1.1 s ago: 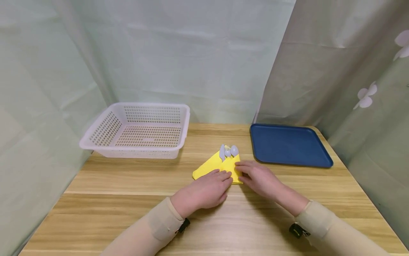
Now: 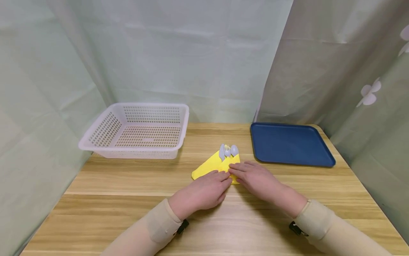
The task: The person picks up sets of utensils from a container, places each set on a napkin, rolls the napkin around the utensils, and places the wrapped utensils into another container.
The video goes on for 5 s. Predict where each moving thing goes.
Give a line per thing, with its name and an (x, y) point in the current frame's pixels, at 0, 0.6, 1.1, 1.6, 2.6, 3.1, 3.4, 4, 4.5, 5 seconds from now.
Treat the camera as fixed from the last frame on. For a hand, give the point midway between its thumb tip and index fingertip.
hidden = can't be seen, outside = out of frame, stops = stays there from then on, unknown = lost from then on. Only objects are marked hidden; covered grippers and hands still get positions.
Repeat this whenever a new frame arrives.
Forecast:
left hand: (222, 187) (219, 188) (216, 191) (203, 179) (198, 172) (197, 176) (197, 177) (199, 172) (198, 176) (200, 176)

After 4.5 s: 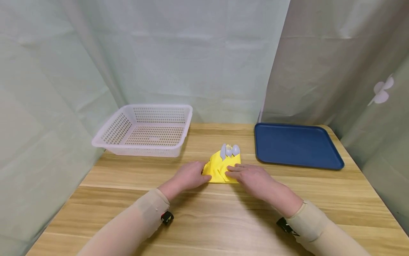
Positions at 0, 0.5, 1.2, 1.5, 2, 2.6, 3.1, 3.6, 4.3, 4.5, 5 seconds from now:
left hand: (202, 175) (204, 175) (202, 175) (205, 171) (209, 171) (215, 170) (220, 170) (219, 171) (223, 171) (225, 172) (226, 174)
right hand: (226, 178) (226, 178) (226, 178) (226, 178) (227, 179) (230, 182) (229, 183) (234, 183) stops

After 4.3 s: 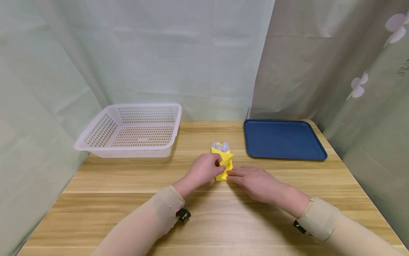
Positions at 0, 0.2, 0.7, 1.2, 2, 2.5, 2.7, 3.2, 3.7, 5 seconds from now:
left hand: (215, 169) (217, 170) (218, 171) (220, 175) (221, 182) (218, 181) (218, 183) (219, 187) stops

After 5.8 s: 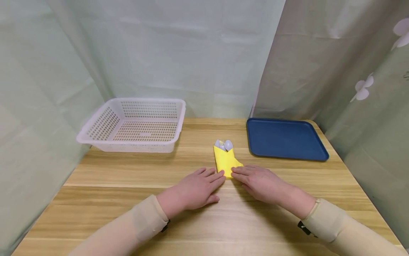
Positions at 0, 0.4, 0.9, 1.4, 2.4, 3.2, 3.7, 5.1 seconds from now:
left hand: (215, 189) (217, 186) (213, 168) (211, 165) (215, 166) (217, 166) stops

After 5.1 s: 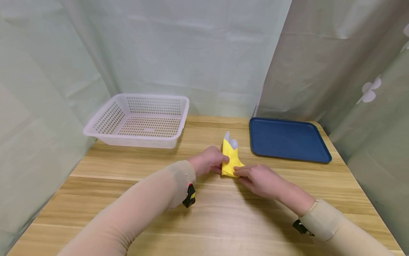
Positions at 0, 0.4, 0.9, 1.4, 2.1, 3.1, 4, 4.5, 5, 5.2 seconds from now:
yellow napkin with gray plastic utensils: (231, 156) (231, 157) (230, 150) (228, 142) (226, 137) stops
left hand: (221, 162) (222, 163) (225, 156) (225, 150) (224, 144) (221, 142) stops
right hand: (230, 178) (229, 179) (231, 174) (230, 166) (229, 160) (228, 151) stops

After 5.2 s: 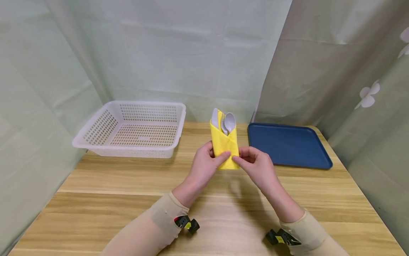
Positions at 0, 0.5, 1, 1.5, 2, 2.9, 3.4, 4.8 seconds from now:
yellow napkin with gray plastic utensils: (224, 142) (225, 142) (226, 142) (225, 141) (224, 141) (214, 136) (206, 132) (181, 126)
left hand: (222, 148) (222, 149) (223, 148) (222, 148) (221, 148) (210, 144) (203, 140) (176, 135)
right hand: (227, 156) (227, 157) (227, 157) (227, 157) (228, 156) (226, 155) (218, 154) (189, 157)

